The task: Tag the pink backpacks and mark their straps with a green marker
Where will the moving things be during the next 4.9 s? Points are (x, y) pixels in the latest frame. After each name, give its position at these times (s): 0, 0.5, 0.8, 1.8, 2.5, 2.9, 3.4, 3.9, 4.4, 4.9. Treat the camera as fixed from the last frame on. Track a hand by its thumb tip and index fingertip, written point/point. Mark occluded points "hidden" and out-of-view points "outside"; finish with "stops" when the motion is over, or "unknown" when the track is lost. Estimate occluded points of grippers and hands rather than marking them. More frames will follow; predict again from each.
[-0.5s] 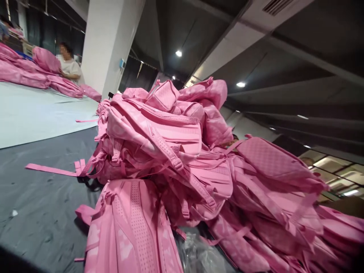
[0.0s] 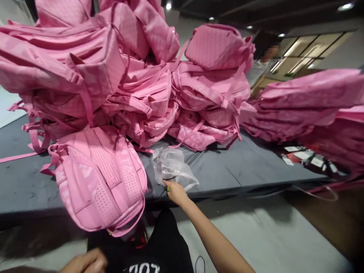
pink camouflage backpack: (101, 178) (101, 178) (109, 176) (124, 201) (120, 197) (117, 197) (113, 196) (114, 196) (115, 197) (128, 203)
green marker: (168, 188) (176, 183) (181, 180) (155, 179) (172, 188) (167, 181) (159, 178) (156, 177) (155, 176) (157, 178)
clear plastic bag: (173, 168) (178, 169) (188, 164) stops
right hand: (170, 188)/(162, 180) (177, 181)/(173, 175) (184, 181)/(181, 179) (152, 179)/(155, 176) (161, 176)/(159, 177) (156, 177)/(157, 176) (146, 177)/(149, 178) stops

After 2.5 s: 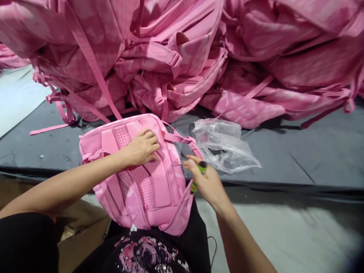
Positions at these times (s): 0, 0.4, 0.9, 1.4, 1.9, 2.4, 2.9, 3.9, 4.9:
pink camouflage backpack: (138, 173) (134, 172) (131, 171) (132, 171) (133, 172) (146, 180) (159, 178) (170, 192) (168, 191)
green marker: (198, 176) (193, 168) (180, 162) (177, 160) (176, 158) (178, 162) (209, 194) (178, 176) (176, 165)
left hand: (157, 159)/(154, 151) (160, 163)/(158, 159) (157, 157)/(156, 160) (156, 156)/(155, 159) (156, 156)/(155, 158) (153, 155)/(151, 151) (161, 178)/(148, 169) (160, 162)/(174, 133) (160, 151)/(163, 131)
right hand: (184, 159)/(182, 159) (176, 161)/(179, 159) (164, 158)/(167, 159) (163, 157)/(167, 159) (163, 156)/(166, 159) (163, 159)/(168, 159) (157, 180)/(165, 150) (170, 171)/(169, 163) (170, 166)/(164, 162)

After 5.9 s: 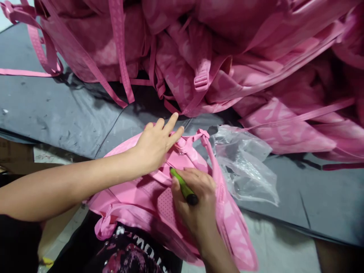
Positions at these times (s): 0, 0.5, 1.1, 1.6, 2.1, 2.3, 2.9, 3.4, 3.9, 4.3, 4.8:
pink camouflage backpack: (162, 197) (164, 198) (163, 199) (182, 216) (181, 215) (177, 210) (172, 202) (170, 201) (168, 199) (167, 199) (164, 205)
green marker: (184, 187) (186, 189) (182, 184) (170, 182) (176, 189) (174, 188) (170, 183) (168, 182) (165, 180) (160, 177) (181, 189)
left hand: (166, 152)/(182, 128) (166, 152)/(182, 128) (164, 155)/(182, 128) (147, 163)/(177, 124) (143, 154)/(173, 127) (143, 153)/(157, 118) (144, 151)/(156, 119) (141, 151)/(156, 120) (141, 150)/(155, 120) (142, 150)/(154, 120) (160, 154)/(191, 127)
right hand: (176, 178)/(172, 176) (175, 178)/(171, 176) (178, 180)/(172, 178) (163, 178)/(159, 170) (168, 184)/(164, 176) (168, 183)/(164, 174) (163, 177)/(158, 169) (160, 174)/(155, 167) (160, 175)/(154, 168) (154, 172)/(149, 162) (177, 184)/(173, 177)

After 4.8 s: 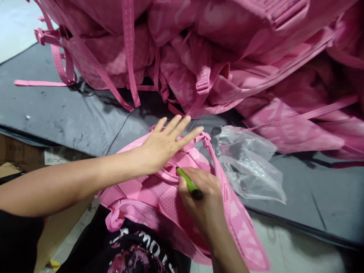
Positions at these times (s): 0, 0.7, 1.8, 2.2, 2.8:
pink camouflage backpack: (173, 199) (172, 195) (170, 196) (190, 184) (181, 198)
green marker: (189, 184) (187, 179) (251, 180) hidden hidden
clear plastic bag: (249, 163) (249, 163) (260, 161) (271, 165) (287, 170)
left hand: (167, 152)/(196, 126) (175, 153)/(193, 129) (172, 154)/(187, 133) (172, 152)/(186, 132) (175, 153)/(189, 133)
right hand: (184, 179)/(180, 173) (183, 176)/(178, 172) (261, 182)/(251, 176) unknown

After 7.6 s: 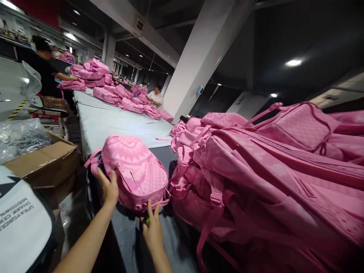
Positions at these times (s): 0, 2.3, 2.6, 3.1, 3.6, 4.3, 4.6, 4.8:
pink camouflage backpack: (279, 178) outside outside outside outside outside outside outside
left hand: (117, 172)/(103, 169) outside unknown

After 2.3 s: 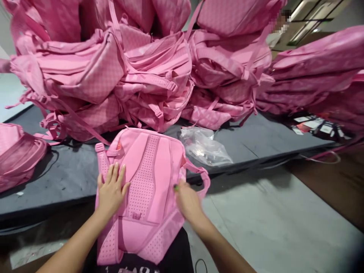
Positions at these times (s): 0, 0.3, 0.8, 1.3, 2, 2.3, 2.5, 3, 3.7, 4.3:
pink camouflage backpack: (142, 193) (138, 190) (133, 189) (134, 181) (131, 175) (132, 175) (131, 174) (132, 174) (132, 177) (143, 193)
green marker: hidden (179, 181) (176, 175) (186, 173) (185, 174) (181, 172) (181, 172) (179, 171) (177, 170) (183, 184)
left hand: (127, 180)/(125, 165) (144, 174)/(149, 164) (165, 163)/(158, 153) (163, 165)/(161, 159) (161, 172)/(159, 167) (161, 170)/(159, 167) (161, 169)/(159, 166) (161, 169)/(159, 165) (161, 167)/(159, 164) (157, 172)/(144, 173)

